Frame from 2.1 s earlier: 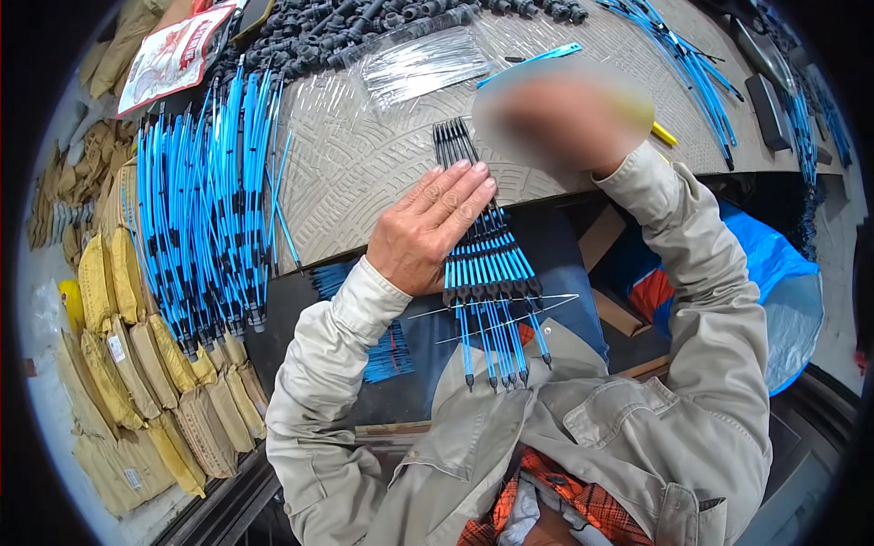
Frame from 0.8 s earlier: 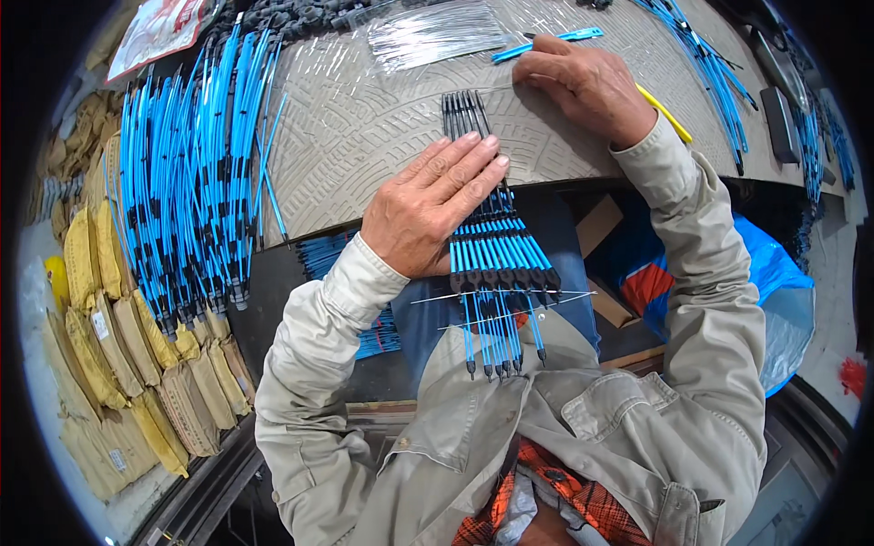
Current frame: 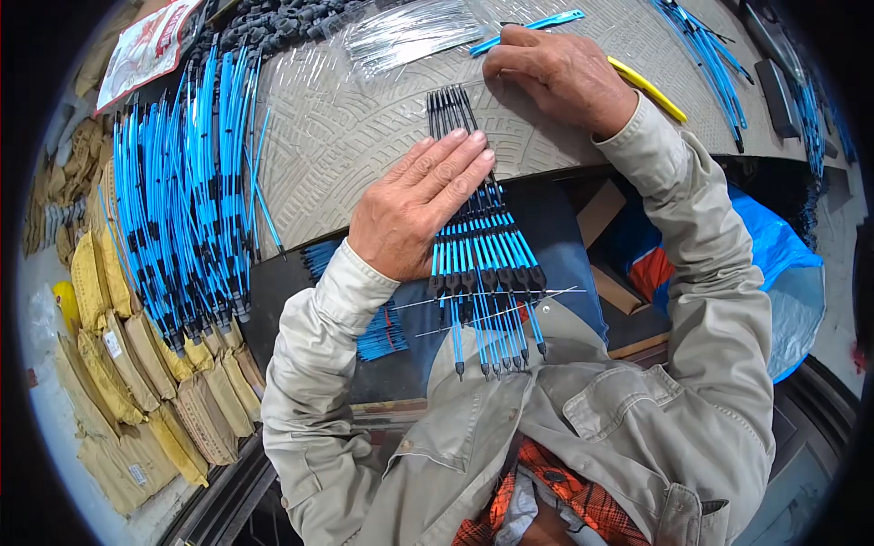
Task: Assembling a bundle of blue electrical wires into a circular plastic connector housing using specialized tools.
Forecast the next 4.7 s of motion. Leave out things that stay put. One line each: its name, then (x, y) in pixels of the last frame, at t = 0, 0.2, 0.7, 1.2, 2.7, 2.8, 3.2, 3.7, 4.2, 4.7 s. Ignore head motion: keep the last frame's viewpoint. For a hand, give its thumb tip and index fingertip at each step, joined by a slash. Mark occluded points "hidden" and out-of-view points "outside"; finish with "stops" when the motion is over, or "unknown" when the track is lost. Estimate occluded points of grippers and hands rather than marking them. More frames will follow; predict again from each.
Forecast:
bundle of blue black-tipped wires: (478, 236) (480, 237) (484, 232) (481, 219) (583, 260) (594, 277) (566, 289) (565, 298) (565, 300) (572, 315)
left hand: (470, 219)/(492, 159) (469, 221)/(493, 156) (473, 222)/(490, 155) (511, 219)/(484, 130) (575, 285)/(573, 247) (589, 303)/(593, 277) (570, 304)/(573, 287) (320, 87)/(323, 72) (272, 20)/(258, 23) (482, 250)/(497, 218)
right hand: (502, 71)/(497, 71) (497, 73)/(491, 72) (479, 75)/(481, 65) (512, 254)/(536, 232) (573, 310)/(538, 268) (585, 313)/(557, 270) (560, 283)/(545, 276) (551, 272)/(533, 260) (549, 280)/(531, 274) (553, 299)/(542, 296)

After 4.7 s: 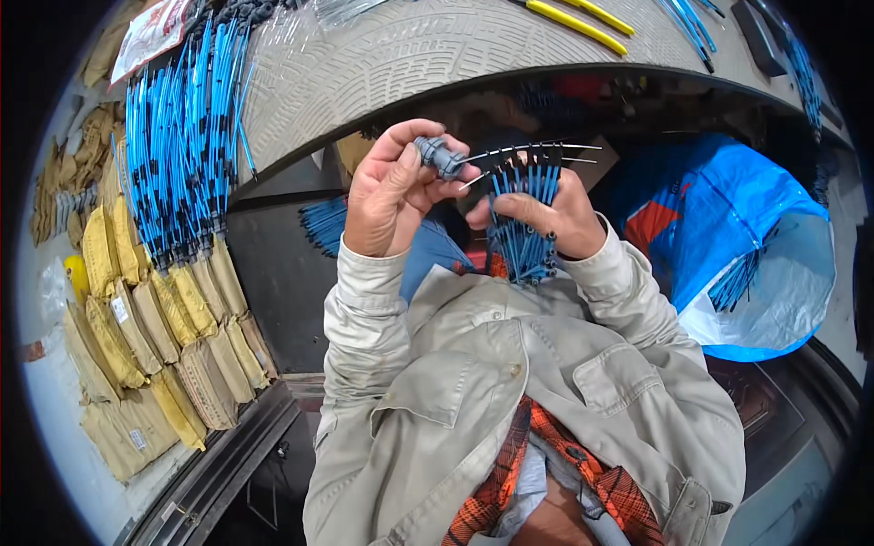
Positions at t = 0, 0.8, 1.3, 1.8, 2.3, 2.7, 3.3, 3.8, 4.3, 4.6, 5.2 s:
bundle of blue black-tipped wires: (522, 222) (518, 236) (515, 234) (517, 235) (514, 237) (512, 232) (513, 238) (509, 233) (506, 239) (506, 240) (507, 258)
gray circular plastic connector: (440, 157) (445, 173) (443, 170) (443, 170) (449, 171) (455, 163) (462, 173) (445, 164) (439, 176) (440, 188) (448, 223)
left hand: (413, 148)/(434, 126) (416, 173)/(441, 137) (413, 172)/(443, 139) (413, 166)/(439, 136) (424, 181)/(436, 140) (463, 206)/(440, 153) (479, 217)/(450, 162) (459, 190)/(430, 148) (442, 199)/(424, 160) (445, 211)/(431, 172) (444, 244)/(452, 191)
right hand: (497, 203)/(488, 203) (485, 220)/(481, 209) (483, 222)/(480, 205) (482, 224)/(478, 205) (481, 225)/(477, 205) (483, 219)/(477, 203) (488, 225)/(482, 203) (477, 218)/(472, 205) (471, 209)/(469, 174) (475, 225)/(473, 185) (484, 237)/(477, 195)

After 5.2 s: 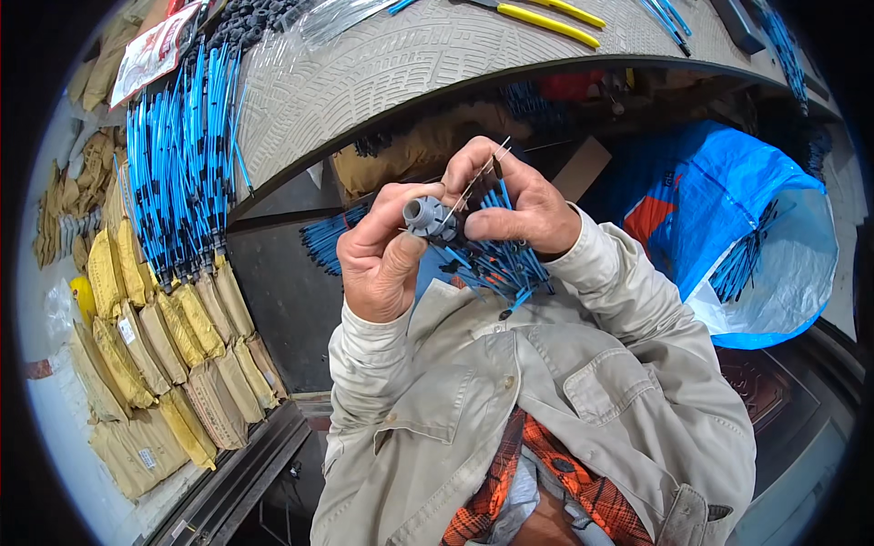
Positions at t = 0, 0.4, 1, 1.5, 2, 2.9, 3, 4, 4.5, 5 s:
bundle of blue black-tipped wires: (489, 248) (488, 252) (493, 262) (502, 274) (548, 220) (472, 246) (463, 247) (461, 260) (443, 255) (448, 251)
gray circular plastic connector: (429, 218) (419, 225) (429, 247) (436, 265) (507, 167) (418, 163) (411, 168) (403, 212) (375, 219) (378, 218)
left hand: (426, 238)/(432, 188) (417, 247)/(422, 199) (421, 261)/(435, 215) (425, 287)/(441, 237) (477, 237)/(469, 141) (410, 193)/(409, 157) (407, 195)/(406, 159) (411, 233)/(402, 190) (379, 232)/(379, 193) (377, 233)/(383, 193)
right hand: (463, 228)/(455, 188) (467, 256)/(453, 210) (471, 260)/(457, 223) (473, 281)/(469, 248) (501, 217)/(545, 199) (440, 216)/(453, 187) (440, 216)/(453, 190) (436, 246)/(425, 205) (446, 244)/(437, 215) (459, 242)/(428, 209)

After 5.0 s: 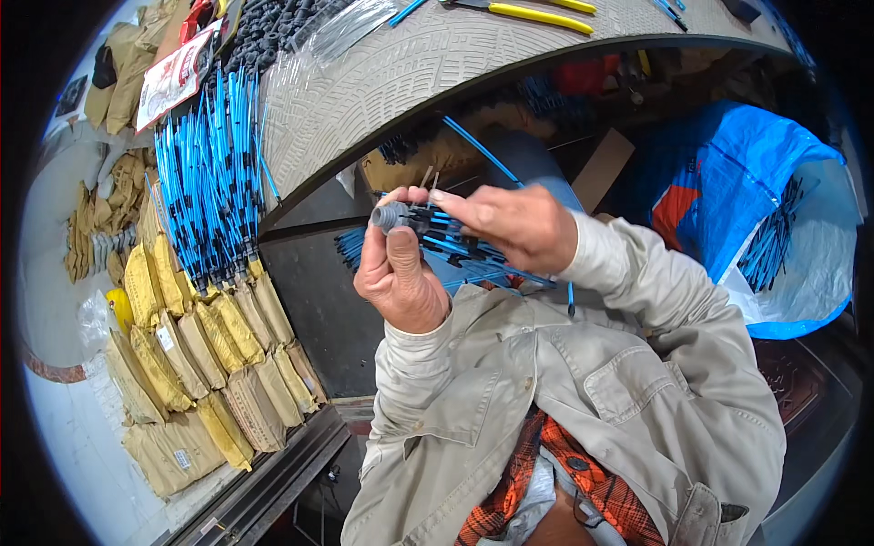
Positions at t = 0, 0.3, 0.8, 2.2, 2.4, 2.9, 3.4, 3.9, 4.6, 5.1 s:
bundle of blue black-tipped wires: (464, 246) (467, 254) (477, 258) (530, 275) (543, 288) (533, 291) (454, 300) (380, 307) (392, 313) (380, 314)
gray circular plastic connector: (395, 217) (410, 231) (411, 260) (468, 292) (496, 324) (475, 340) (376, 329) (366, 288) (382, 294) (367, 298)
yellow-handled pliers: (518, 10) (518, 10) (518, 10) (518, 10) (518, 10) (518, 10) (518, 10) outside (305, 220) (421, 256)
left hand: (393, 230)/(400, 194) (425, 241)/(416, 205) (430, 273)/(431, 223) (528, 281)/(494, 270) (544, 308)/(512, 297) (527, 314)/(503, 315) (420, 301)/(379, 309) (399, 280)/(368, 273) (412, 293)/(384, 278) (399, 289)/(366, 279)
right hand: (477, 237)/(442, 206) (484, 248)/(453, 215) (492, 261)/(474, 242) (572, 226)/(568, 238) (542, 135)/(523, 151) (502, 219)/(505, 268) (485, 36)/(502, 22) (521, 2)/outside (377, 275)/(359, 269) (468, 222)/(428, 211)

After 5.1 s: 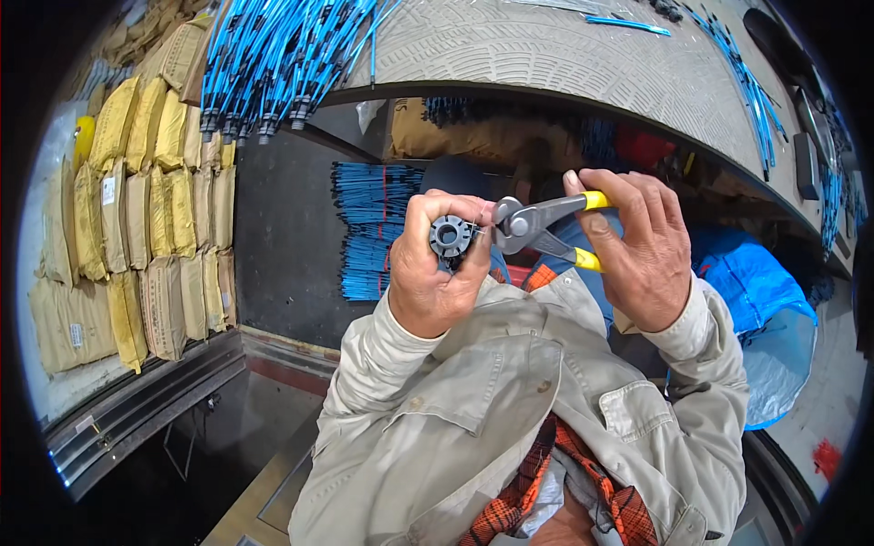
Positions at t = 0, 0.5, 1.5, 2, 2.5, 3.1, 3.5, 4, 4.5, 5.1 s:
bundle of blue black-tipped wires: (457, 262) (457, 256) (457, 245) (454, 250) (489, 293) (477, 278) (495, 249) (487, 258) (491, 251) (479, 247)
gray circular plastic connector: (451, 238) (458, 245) (458, 217) (455, 222) (466, 285) (447, 272) (449, 265) (464, 245) (468, 240) (461, 236)
yellow-handled pliers: (567, 229) (568, 222) (556, 179) (535, 199) (563, 297) (554, 282) (572, 286) (575, 264) (571, 230) (553, 229)
left hand: (485, 245)/(474, 217) (486, 251)/(473, 217) (483, 226)/(470, 199) (483, 237)/(466, 192) (511, 336)/(518, 259) (500, 336)/(511, 254) (494, 330)/(513, 254) (511, 310)/(518, 225) (527, 283)/(514, 209) (518, 286)/(509, 208)
right hand: (588, 221)/(570, 191) (605, 216)/(590, 190) (557, 122)/(568, 121) (556, 167)/(569, 152) (603, 321)/(580, 266) (605, 326)/(567, 262) (623, 332)/(564, 276) (619, 295)/(599, 225) (601, 249)/(591, 216) (574, 232)/(568, 214)

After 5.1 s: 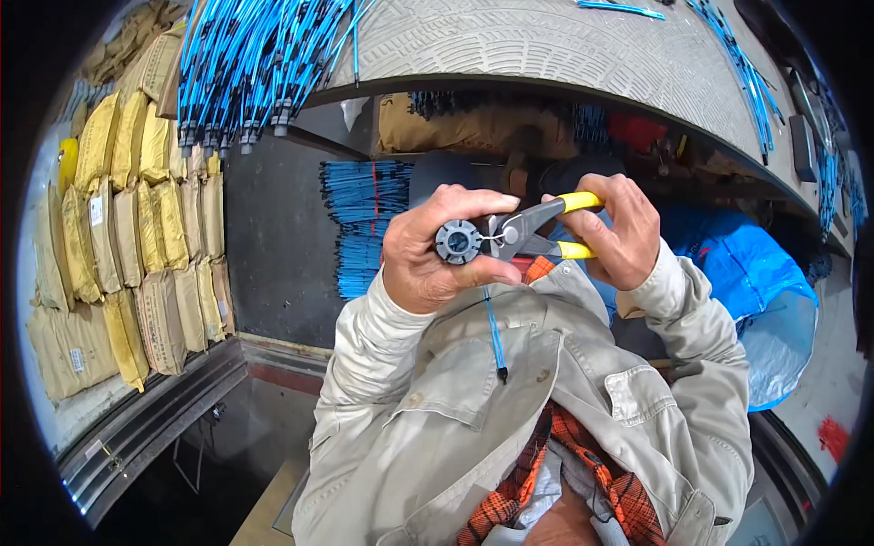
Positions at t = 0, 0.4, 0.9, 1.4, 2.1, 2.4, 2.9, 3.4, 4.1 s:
bundle of blue black-tipped wires: (478, 253) (470, 259) (453, 267) (464, 279) (449, 264) (444, 265) (439, 262) (447, 259) (438, 247)
gray circular plastic connector: (457, 242) (475, 243) (455, 231) (441, 247) (405, 281) (410, 266) (405, 263) (411, 268) (401, 244)
yellow-handled pliers: (553, 228) (582, 272) (537, 296) (590, 217) (527, 216) (556, 220) (536, 237) (531, 197) (549, 208)
left hand: (520, 289)/(506, 210) (511, 321)/(525, 218) (462, 337)/(519, 196) (441, 356)/(487, 169) (476, 261)/(455, 227) (479, 257)/(468, 238) (472, 258)/(457, 239) (482, 265)/(467, 243) (474, 248)/(461, 222)
right hand: (573, 226)/(566, 209) (616, 315)/(622, 311) (582, 310)/(585, 343) (547, 271)/(542, 275) (513, 243)/(506, 225) (566, 170)/(549, 162) (535, 216)/(539, 200) (487, 278)/(483, 264) (543, 169)/(527, 155)

